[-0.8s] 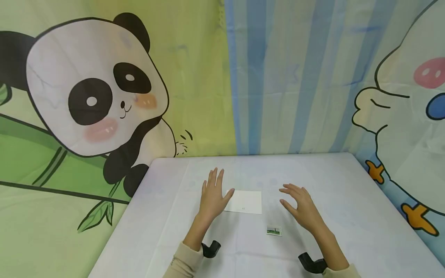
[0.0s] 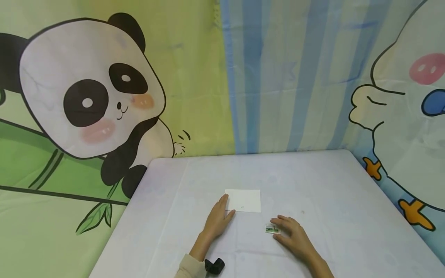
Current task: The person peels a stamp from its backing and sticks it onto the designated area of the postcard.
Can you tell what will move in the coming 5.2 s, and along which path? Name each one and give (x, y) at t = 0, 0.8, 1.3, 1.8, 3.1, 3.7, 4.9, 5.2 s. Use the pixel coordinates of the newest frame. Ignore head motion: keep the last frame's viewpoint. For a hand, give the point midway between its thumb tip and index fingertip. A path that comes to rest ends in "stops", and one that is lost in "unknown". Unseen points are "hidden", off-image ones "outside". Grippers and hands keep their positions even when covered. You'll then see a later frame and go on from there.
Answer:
small green picture stamp: (272, 229) (272, 229) (272, 230) (270, 229) (264, 218) (262, 215) stops
left hand: (229, 203) (230, 206) (230, 206) (234, 207) (257, 219) (254, 216) (256, 216) (261, 220)
right hand: (271, 230) (271, 232) (271, 232) (272, 230) (265, 214) (266, 216) (265, 213) (260, 213)

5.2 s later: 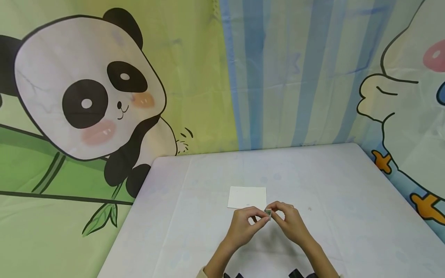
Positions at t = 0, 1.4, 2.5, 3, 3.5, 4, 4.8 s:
right hand: (266, 212) (265, 214) (264, 215) (265, 216) (265, 216) (266, 213) (278, 203)

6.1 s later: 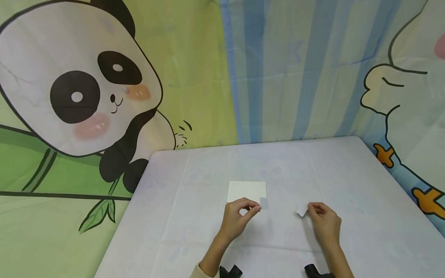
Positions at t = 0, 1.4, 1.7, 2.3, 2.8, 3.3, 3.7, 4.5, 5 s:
small green picture stamp: (264, 203) (263, 203) (266, 203) (266, 204) (266, 206) (266, 207) (268, 202) (263, 193) (256, 177)
left hand: (259, 209) (258, 209) (259, 208) (258, 209) (256, 207) (258, 206) (258, 203) (255, 191) (249, 176)
right hand: (309, 205) (302, 206) (282, 200) (271, 203) (272, 207) (272, 209) (273, 205) (270, 194) (261, 177)

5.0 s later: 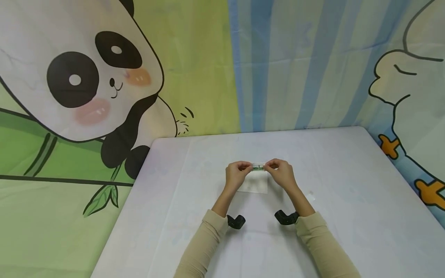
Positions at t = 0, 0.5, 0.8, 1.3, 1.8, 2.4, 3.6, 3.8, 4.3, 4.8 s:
left hand: (251, 166) (251, 169) (251, 173) (251, 174) (251, 173) (251, 174) (251, 173) (250, 173) (248, 169) (231, 171)
right hand: (263, 167) (265, 174) (265, 175) (266, 176) (266, 176) (266, 176) (267, 176) (267, 176) (267, 176) (258, 172)

